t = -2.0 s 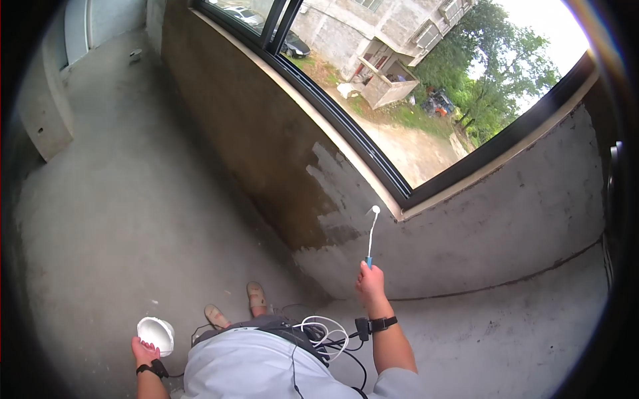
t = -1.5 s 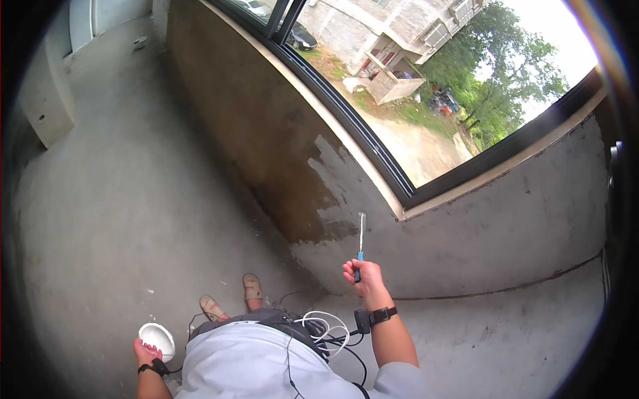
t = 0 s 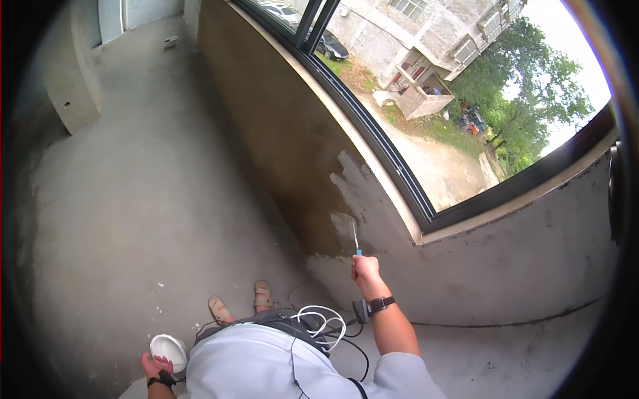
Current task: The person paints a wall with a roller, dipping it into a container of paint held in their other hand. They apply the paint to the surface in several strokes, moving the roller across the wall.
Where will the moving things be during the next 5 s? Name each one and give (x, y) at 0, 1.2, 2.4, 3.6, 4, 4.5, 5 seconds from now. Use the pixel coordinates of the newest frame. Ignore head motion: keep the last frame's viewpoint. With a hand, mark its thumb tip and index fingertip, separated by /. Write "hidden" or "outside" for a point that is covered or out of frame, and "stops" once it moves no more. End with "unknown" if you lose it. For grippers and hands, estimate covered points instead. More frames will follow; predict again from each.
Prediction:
small paint roller with blue handle: (355, 237) (354, 223) (343, 224) (374, 245) (349, 217) (368, 228) (401, 272)
small white paint bucket: (168, 353) (172, 349) (170, 366) (163, 331) (166, 353) (164, 341) (162, 304)
left hand: (147, 352)/(155, 355) (159, 348)/(165, 351) (156, 367)/(161, 370) (151, 324)/(155, 329) (155, 352)/(158, 356) (154, 339)/(153, 337) (150, 298)/(155, 305)
right hand: (357, 256)/(358, 261) (354, 243)/(356, 243) (346, 241)/(348, 246) (372, 270)/(370, 275) (348, 239)/(348, 243) (365, 254)/(365, 259) (394, 300)/(390, 304)

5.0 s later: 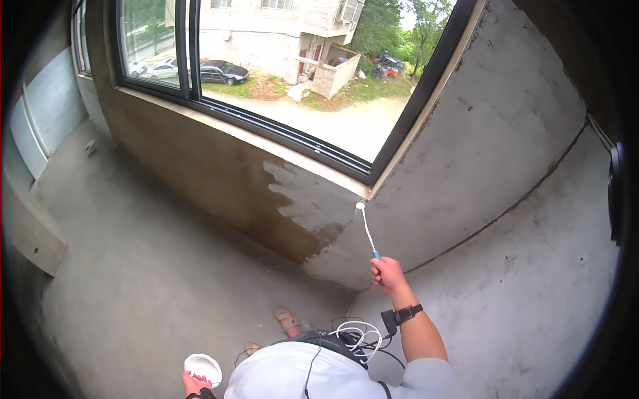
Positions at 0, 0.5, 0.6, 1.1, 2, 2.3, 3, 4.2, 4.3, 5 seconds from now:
small paint roller with blue handle: (367, 232) (356, 225) (341, 218) (280, 193) (329, 221) (361, 238) (343, 233) (274, 206) (276, 206) (352, 242)
small white paint bucket: (203, 371) (208, 369) (210, 376) outside (210, 388) (198, 369) (210, 382) outside outside (200, 374)
left hand: (190, 371)/(198, 374) (192, 370)/(198, 375) (195, 378)/(202, 381) outside (208, 390)/(205, 389) (184, 371)/(190, 375) (193, 383)/(199, 386) outside outside (187, 375)/(193, 378)
right hand: (377, 260)/(376, 264) (367, 254)/(364, 257) (355, 244)/(353, 248) (293, 215)/(294, 219) (342, 246)/(340, 250) (369, 265)/(366, 267) (355, 257)/(354, 260) (284, 220)/(286, 225) (287, 222)/(289, 227) (361, 262)/(360, 266)

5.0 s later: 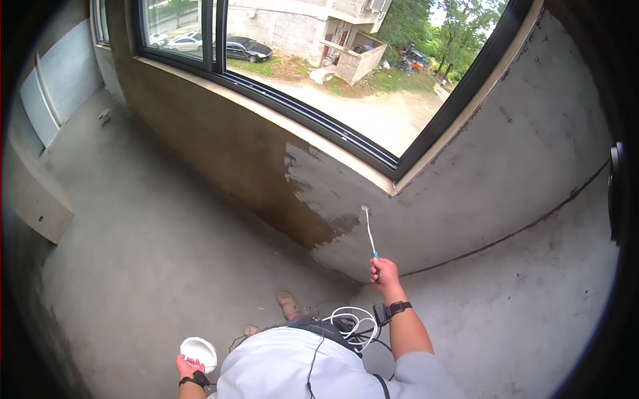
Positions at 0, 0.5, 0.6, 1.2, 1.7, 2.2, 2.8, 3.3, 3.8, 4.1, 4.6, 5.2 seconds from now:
small paint roller with blue handle: (370, 237) (359, 230) (352, 226) (303, 193) (305, 195) (349, 222) (375, 243) (337, 227) (311, 214) (318, 220) (351, 237) (364, 242)
small white paint bucket: (198, 355) (204, 352) (206, 357) (227, 393) (227, 393) (210, 371) (206, 354) (210, 369) (226, 389) (229, 388) (211, 363) (211, 333)
left hand: (184, 355)/(190, 359) (188, 354)/(193, 358) (189, 360)/(195, 363) outside outside (195, 372)/(202, 375) (191, 355)/(196, 358) (193, 375)/(199, 376) (208, 398)/(216, 398) (213, 395)/(221, 396) (194, 366)/(201, 368) (190, 334)/(195, 338)
right hand: (377, 259)/(375, 262) (369, 254)/(369, 259) (362, 249)/(363, 254) (315, 212)/(318, 218) (316, 214)/(317, 220) (358, 245)/(356, 250) (376, 267)/(378, 273) (343, 246)/(347, 253) (320, 230)/(323, 236) (325, 237)/(328, 242) (354, 259)/(357, 266) (363, 265)/(364, 273)

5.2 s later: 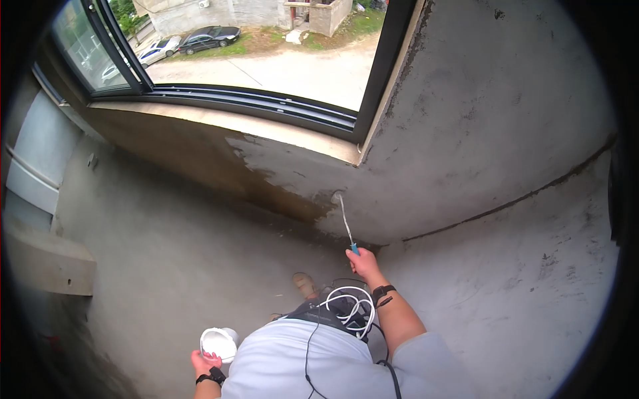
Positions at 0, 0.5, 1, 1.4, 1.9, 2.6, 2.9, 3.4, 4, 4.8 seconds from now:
small paint roller with blue handle: (346, 223) (305, 204) (306, 207) (346, 234) (354, 250) (296, 215) (286, 205) (299, 213) (303, 217) (303, 219)
small white paint bucket: (219, 345) (219, 355) (233, 364) (224, 355) (202, 339) (203, 362) (209, 368) (213, 366) (210, 368) (207, 366)
left hand: (199, 350)/(206, 353) (201, 360)/(208, 363) (218, 370)/(224, 371) (207, 360)/(213, 361) (186, 344)/(191, 345) (188, 363)/(194, 365) (195, 371)/(201, 372) stops
right hand: (349, 251)/(353, 259) (320, 227)/(326, 233) (322, 226)/(327, 231) (350, 247)/(354, 252) (359, 268)/(359, 274) (312, 242)/(316, 250) (301, 228)/(304, 236) (313, 232)/(313, 240) stops

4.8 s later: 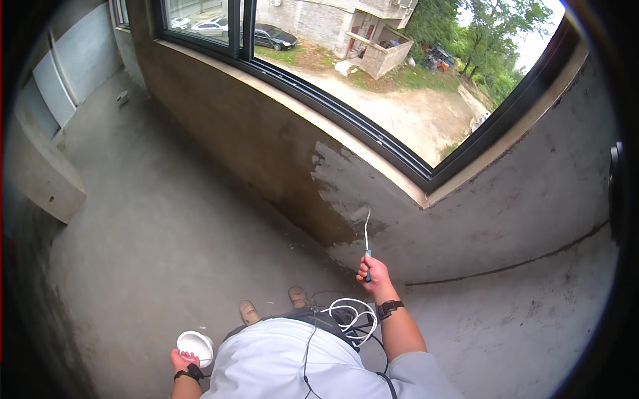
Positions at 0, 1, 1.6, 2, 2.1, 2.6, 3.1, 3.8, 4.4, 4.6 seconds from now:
small paint roller with blue handle: (366, 236) (365, 233) (357, 225) (373, 240) (373, 239) (347, 215) (362, 228) (386, 245) (339, 211) (329, 203)
small white paint bucket: (195, 349) (194, 352) (194, 349) (194, 346) (194, 347) (197, 357) (199, 365) (199, 357) (212, 383) (217, 390)
left hand: (178, 349)/(184, 352) (176, 352)/(181, 355) (176, 349)/(181, 352) (176, 347)/(181, 350) (176, 348)/(182, 351) (180, 359)/(185, 362) (182, 365)/(188, 368) (185, 359)/(190, 361) (198, 388)/(203, 390) (203, 396)/(208, 397)
right hand: (369, 253)/(366, 260) (365, 253)/(364, 261) (360, 245)/(357, 251) (371, 261)/(370, 268) (371, 262)/(370, 269) (352, 236)/(352, 244) (366, 250)/(365, 257) (383, 268)/(384, 277) (343, 230)/(346, 242) (335, 222)/(338, 233)

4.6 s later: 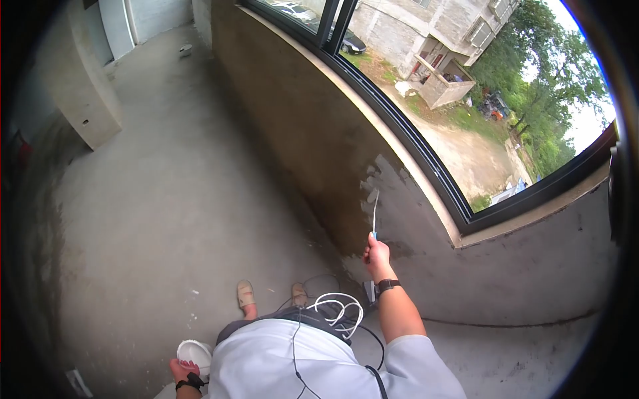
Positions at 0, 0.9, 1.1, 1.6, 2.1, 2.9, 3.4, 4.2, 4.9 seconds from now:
small paint roller with blue handle: (374, 214) (402, 255) (408, 250) (383, 207) (392, 226) (305, 243) (237, 258) (241, 263) (250, 267)
small white paint bucket: (194, 357) (187, 324) (185, 313) (187, 330) (182, 333) (200, 246) (217, 246) (226, 251) (227, 250)
left hand: (177, 358)/(181, 361) (172, 324)/(175, 328) (170, 313)/(173, 317) (169, 326)/(173, 329) (168, 326)/(172, 331) (198, 239)/(199, 245) (216, 239)/(216, 247) (221, 255)/(223, 260) (225, 248)/(229, 254)
right hand: (374, 234)/(372, 245) (392, 278)/(389, 287) (397, 275)/(393, 285) (382, 233)/(380, 244) (388, 252)/(386, 262) (328, 273)/(333, 285) (248, 269)/(252, 281) (250, 269)/(249, 277) (267, 287)/(275, 298)

